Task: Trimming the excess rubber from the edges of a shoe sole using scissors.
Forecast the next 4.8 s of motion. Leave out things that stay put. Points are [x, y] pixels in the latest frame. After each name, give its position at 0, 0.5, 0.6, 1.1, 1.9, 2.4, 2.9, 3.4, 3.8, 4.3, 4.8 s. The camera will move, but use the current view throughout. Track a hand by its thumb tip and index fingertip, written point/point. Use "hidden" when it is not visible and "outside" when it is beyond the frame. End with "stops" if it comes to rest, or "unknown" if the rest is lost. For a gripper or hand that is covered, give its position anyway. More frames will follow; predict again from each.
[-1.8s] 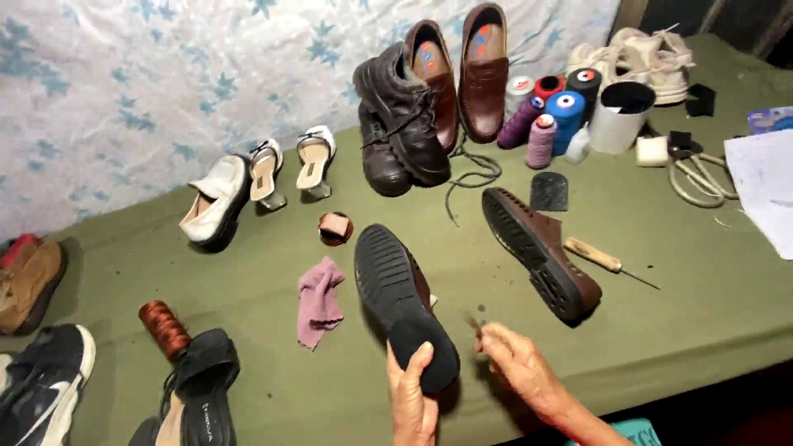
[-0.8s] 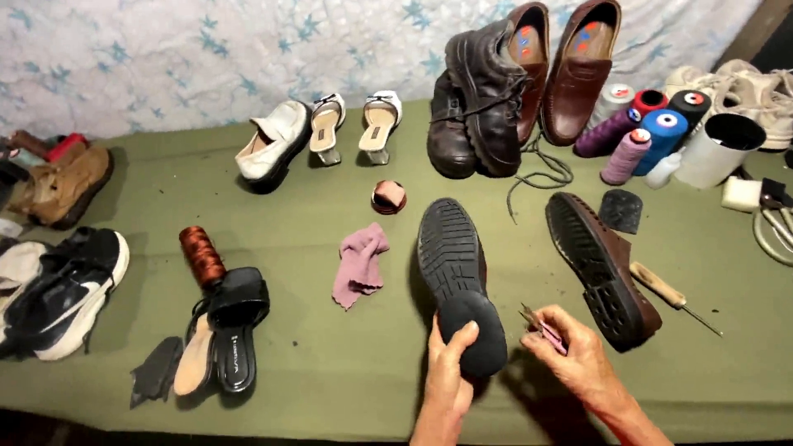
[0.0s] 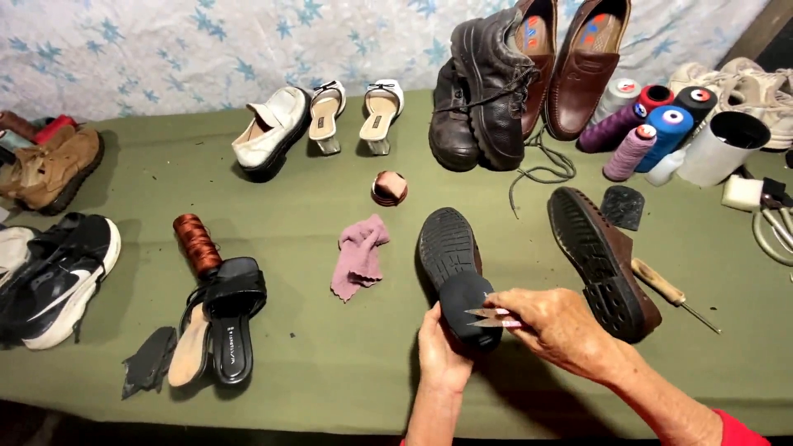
brown perforated loafer: [455, 273] [485, 272] [490, 271] [497, 277] [497, 282] [498, 283] [465, 277] [400, 232] [422, 228] [440, 221] [439, 228]
black rubber sole patch: [470, 308] [505, 311] [510, 313] [518, 320] [512, 326] [517, 328] [537, 275] [535, 268] [529, 262] [528, 260] [516, 299]
pink-handled thread snips: [498, 317] [534, 320] [542, 327] [541, 289] [520, 279] [531, 283] [572, 269] [566, 249] [555, 248] [557, 241] [555, 257]
left hand: [443, 301]/[468, 288] [474, 300]/[495, 291] [477, 301]/[495, 294] [482, 308]/[481, 299] [477, 310]/[479, 301] [476, 308]/[479, 295] [458, 300]/[451, 294] [395, 271]/[394, 272] [401, 272]/[415, 278] [448, 258]/[436, 231] [517, 304]/[513, 288]
right hand: [506, 319]/[491, 302] [535, 327]/[520, 313] [548, 337]/[535, 315] [538, 297]/[528, 284] [514, 286]/[527, 288] [521, 288]/[543, 290] [582, 283]/[579, 280] [563, 257]/[572, 261] [554, 257]/[565, 261] [552, 251]/[568, 253] [537, 271]/[540, 271]

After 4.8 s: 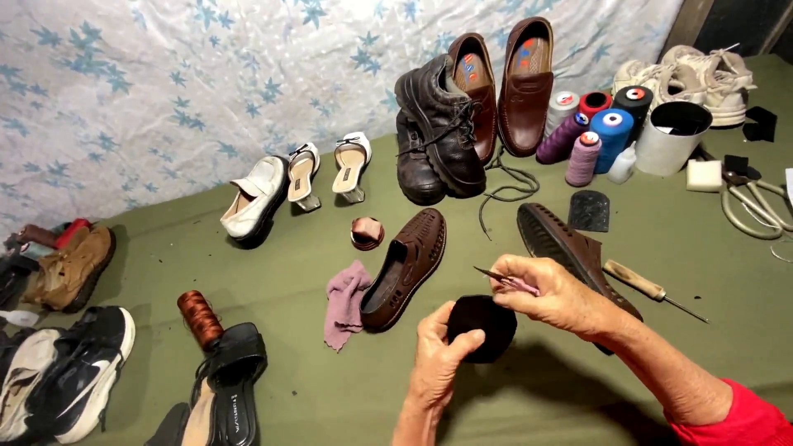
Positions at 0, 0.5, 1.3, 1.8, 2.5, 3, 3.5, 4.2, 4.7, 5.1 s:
black rubber sole patch: [482, 328] [474, 341] [487, 356] [493, 367] [485, 360] [501, 376] [497, 379] stops
pink-handled thread snips: [509, 281] [517, 328] [519, 350] [522, 353] [528, 357] [531, 360] [527, 365] stops
left hand: [483, 333]/[480, 317] [473, 343]/[467, 314] [488, 359]/[486, 331] [492, 366]/[493, 343] [480, 356]/[479, 330] [503, 377]/[506, 354] [497, 381]/[504, 357] [496, 386]/[507, 364] [500, 385]/[509, 369] [498, 385]/[506, 370]
right hand: [495, 297]/[498, 297] [522, 337]/[508, 342] [524, 355]/[520, 371] [528, 358]/[525, 372] [538, 364]/[531, 383] [537, 361]/[539, 383] [533, 368]/[531, 383] [532, 369]/[533, 388] [531, 373]/[529, 387] [531, 373]/[541, 388]

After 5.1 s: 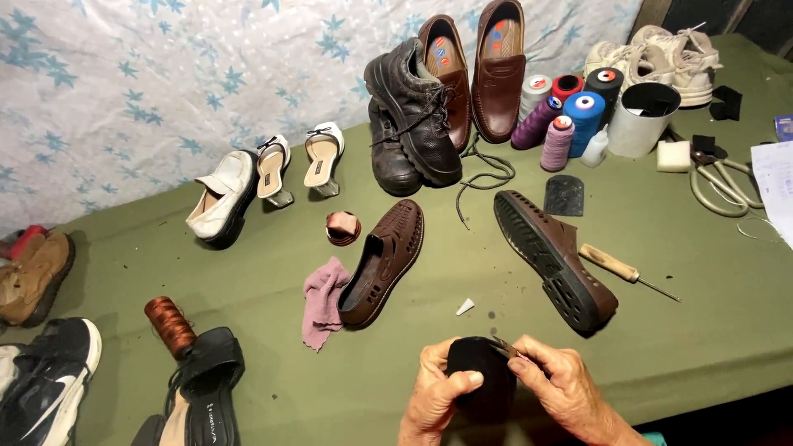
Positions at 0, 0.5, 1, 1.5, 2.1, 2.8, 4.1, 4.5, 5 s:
black rubber sole patch: [481, 374] [468, 381] [470, 380] [473, 379] [475, 376] [470, 376] [456, 368] [449, 367] [466, 367]
pink-handled thread snips: [513, 354] [514, 360] [507, 361] [508, 361] [510, 357] [506, 361] [513, 358] [536, 356] [506, 362]
left hand: [481, 376]/[488, 360] [465, 379]/[471, 366] [467, 379]/[474, 363] [470, 376]/[472, 367] [472, 374]/[479, 359] [477, 363]/[482, 363] [458, 348]/[461, 350] [445, 349]/[442, 351] [467, 347]/[470, 349]
right hand: [513, 360]/[523, 374] [517, 369]/[513, 379] [516, 367]/[516, 387] [511, 369]/[512, 383] [512, 365]/[522, 379] [510, 370]/[504, 376] [515, 367]/[508, 380] [537, 335]/[527, 379] [513, 371]/[506, 386]

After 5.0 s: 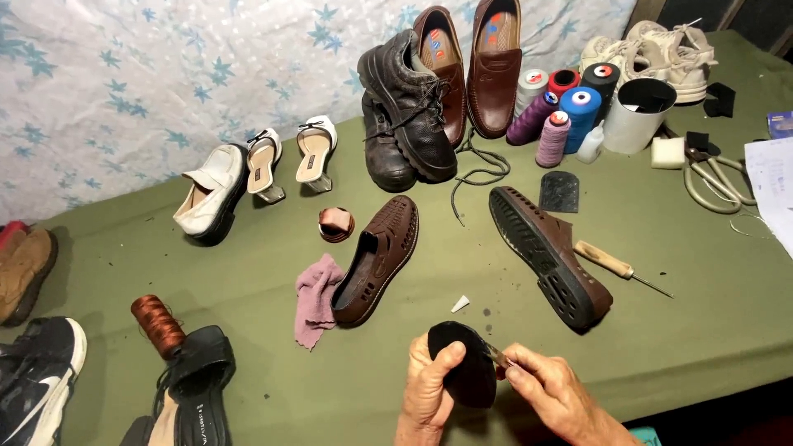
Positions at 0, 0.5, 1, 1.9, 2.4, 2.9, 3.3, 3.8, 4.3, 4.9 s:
black rubber sole patch: [462, 364] [473, 366] [465, 359] [468, 360] [459, 346] [465, 346] [462, 347] [455, 360] [465, 370] [469, 370]
pink-handled thread snips: [502, 359] [507, 356] [501, 353] [502, 351] [507, 345] [499, 355] [499, 352] [501, 340] [496, 347] [496, 350]
left hand: [463, 344]/[466, 346] [470, 348]/[468, 350] [462, 341]/[460, 336] [463, 339]/[462, 332] [447, 326]/[450, 317] [452, 325]/[458, 307] [451, 327]/[454, 316] [457, 341]/[457, 342] [475, 354]/[479, 351] [478, 353]/[482, 347]
right hand: [509, 368]/[501, 383] [507, 364]/[508, 378] [503, 360]/[506, 379] [502, 361]/[512, 376] [510, 353]/[513, 372] [501, 362]/[512, 382] [501, 362]/[514, 378] [507, 349]/[508, 369] [502, 349]/[522, 374] [503, 354]/[514, 380]

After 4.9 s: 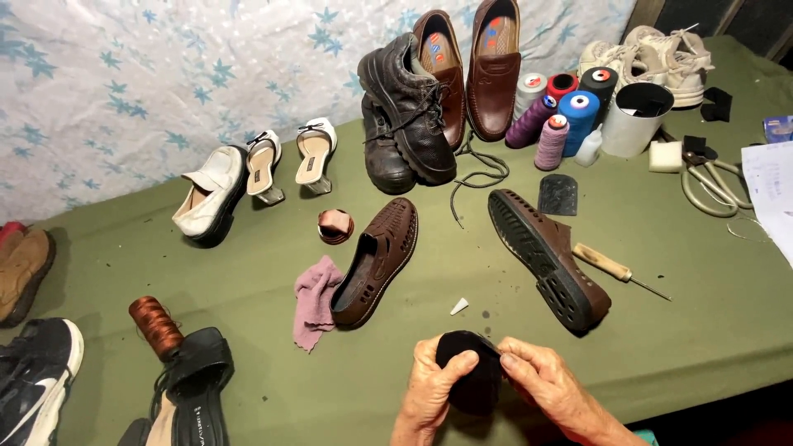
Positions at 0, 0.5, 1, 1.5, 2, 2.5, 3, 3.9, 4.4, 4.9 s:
black rubber sole patch: [468, 370] [470, 377] [469, 369] [467, 376] [467, 385] [461, 382] [465, 386] [450, 372] [450, 378] [458, 383]
pink-handled thread snips: [496, 351] [506, 344] [500, 351] [498, 356] [500, 365] [505, 376] [495, 364] [488, 350] [481, 353] [484, 359]
left hand: [478, 354]/[482, 348] [479, 363]/[479, 366] [478, 355]/[483, 354] [475, 363]/[478, 365] [479, 374]/[486, 370] [470, 377]/[476, 375] [474, 371]/[477, 374] [453, 356]/[454, 355] [456, 361]/[460, 355] [465, 365]/[468, 365]
right hand: [502, 355]/[514, 381] [515, 349]/[526, 375] [508, 355]/[516, 379] [504, 367]/[497, 380] [504, 368]/[492, 363] [508, 379]/[535, 403] [505, 373]/[514, 392] [497, 353]/[507, 380] [489, 359]/[508, 381] [493, 370]/[508, 384]

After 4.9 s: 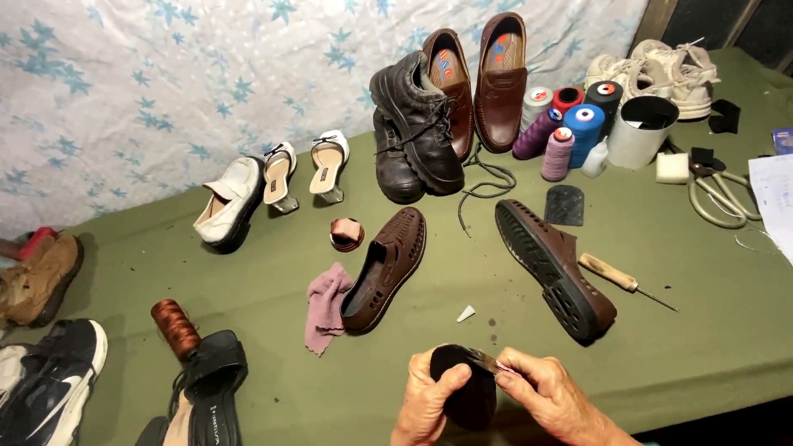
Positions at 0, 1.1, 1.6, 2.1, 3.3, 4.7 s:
black rubber sole patch: [463, 385] [466, 389] [468, 384] [468, 355] [473, 355] [473, 372]
pink-handled thread snips: [489, 363] [497, 367] [506, 355] [518, 335] [505, 336] [500, 348]
left hand: [470, 368]/[473, 368] [473, 371]/[481, 370] [475, 369]/[475, 373] [445, 359]/[469, 346] [465, 366]/[460, 333] [475, 360]/[476, 352]
right hand: [498, 374]/[513, 389] [506, 380]/[516, 388] [514, 363]/[519, 383] [516, 345]/[506, 362] [506, 360]/[538, 370] [508, 357]/[518, 375]

